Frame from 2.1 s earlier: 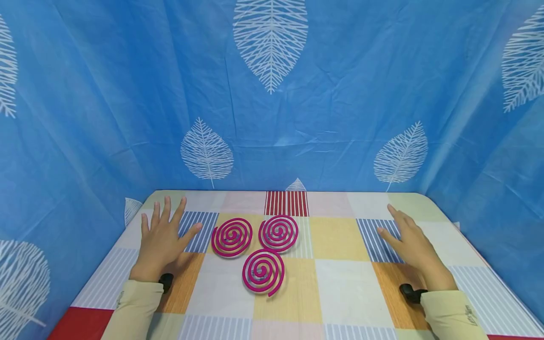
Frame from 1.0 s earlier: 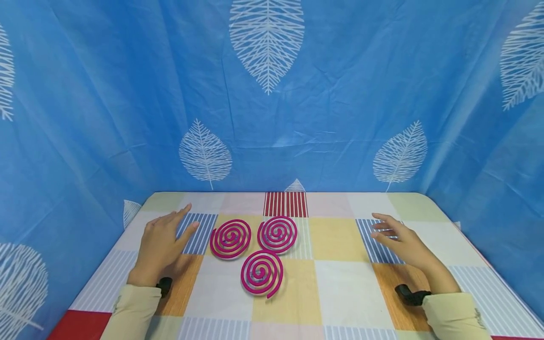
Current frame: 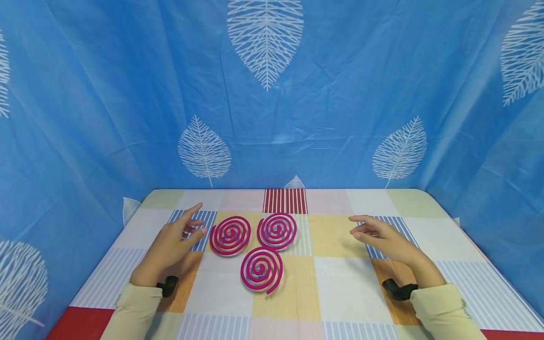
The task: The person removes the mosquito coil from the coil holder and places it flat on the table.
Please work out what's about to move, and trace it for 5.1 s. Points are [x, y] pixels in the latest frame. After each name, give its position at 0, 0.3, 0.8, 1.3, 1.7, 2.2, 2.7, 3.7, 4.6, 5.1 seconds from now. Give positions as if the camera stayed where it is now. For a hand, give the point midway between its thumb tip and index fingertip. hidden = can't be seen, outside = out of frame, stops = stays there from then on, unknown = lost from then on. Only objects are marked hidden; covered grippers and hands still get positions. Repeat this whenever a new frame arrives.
left hand: [204, 219] [207, 220] [212, 224] [216, 228] [220, 231] [223, 235] [229, 239] [235, 249] [239, 254] [241, 254]
right hand: [354, 227] [349, 229] [343, 233] [338, 235] [335, 237] [330, 239] [325, 243] [314, 248] [306, 252] [303, 253]

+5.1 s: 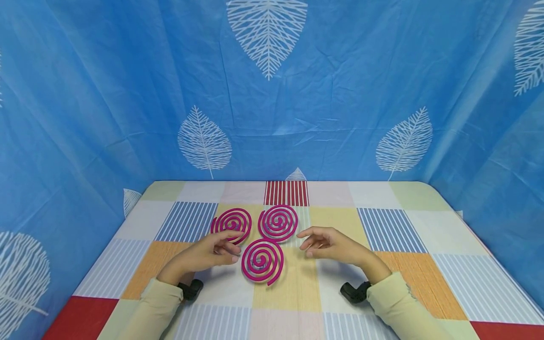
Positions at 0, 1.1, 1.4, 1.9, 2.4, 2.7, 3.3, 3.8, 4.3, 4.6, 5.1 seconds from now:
left hand: [242, 248] [244, 252] [244, 254] [246, 255] [247, 258] [247, 258] [248, 258] [248, 256] [247, 254] [247, 251] [247, 249]
right hand: [304, 247] [290, 251] [287, 251] [285, 253] [282, 254] [280, 254] [279, 255] [279, 255] [279, 253] [279, 251] [280, 248]

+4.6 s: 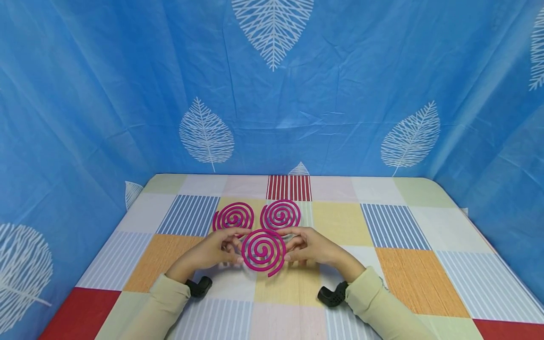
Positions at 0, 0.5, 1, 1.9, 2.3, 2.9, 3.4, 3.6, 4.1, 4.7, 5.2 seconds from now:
pink spiral mosquito coil: [264, 251] [264, 248] [265, 246] [274, 245] [281, 243] [288, 241] [296, 237] [299, 236] [307, 233] [318, 230] [325, 227]
left hand: [249, 247] [249, 245] [250, 242] [258, 240] [265, 239] [273, 237] [281, 233] [284, 232] [291, 229] [301, 227] [308, 226]
right hand: [281, 247] [283, 244] [284, 242] [294, 239] [300, 238] [308, 236] [314, 233] [317, 232] [326, 229] [337, 226] [344, 223]

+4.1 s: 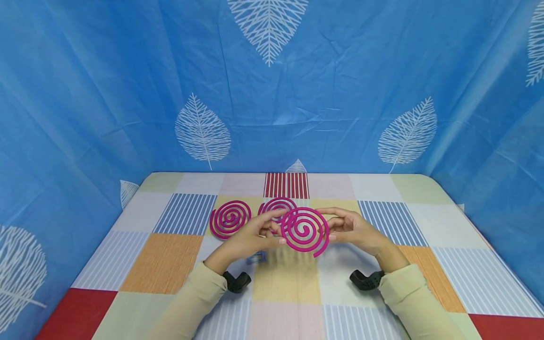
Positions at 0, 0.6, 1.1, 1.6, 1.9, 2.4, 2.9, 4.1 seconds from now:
pink spiral mosquito coil: [304, 230] [315, 227] [322, 225] [326, 221] [328, 220] [334, 217] [337, 214] [345, 209]
left hand: [288, 226] [298, 224] [305, 223] [314, 221] [318, 219] [321, 217] [324, 214] [333, 209]
right hand: [323, 226] [334, 223] [341, 220] [345, 218] [347, 218] [353, 215] [357, 213] [365, 210]

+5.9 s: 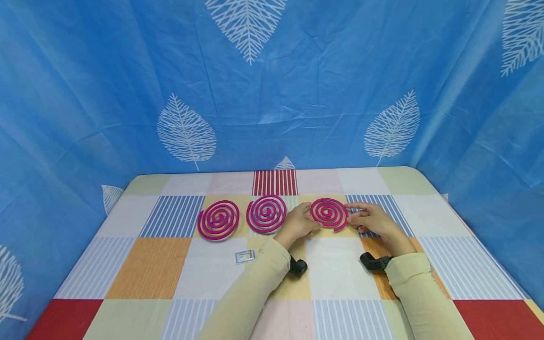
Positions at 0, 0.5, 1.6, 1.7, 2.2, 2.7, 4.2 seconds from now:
left hand: [319, 215] [318, 217] [320, 216] [321, 217] [325, 211] [326, 206] [309, 198]
right hand: [349, 213] [349, 214] [350, 214] [349, 213] [348, 208] [346, 199] [335, 202]

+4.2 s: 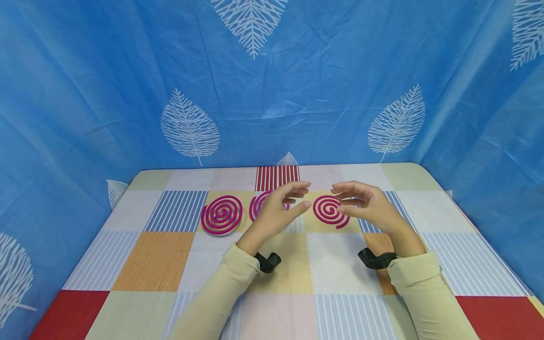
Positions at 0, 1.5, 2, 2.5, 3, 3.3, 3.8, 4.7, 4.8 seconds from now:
left hand: [312, 194] [279, 204] [266, 208] [251, 205] [234, 199] [227, 198] [219, 199] [204, 199] [203, 199]
right hand: [338, 198] [313, 209] [300, 214] [290, 216] [283, 215] [279, 214] [269, 214] [258, 210] [257, 210]

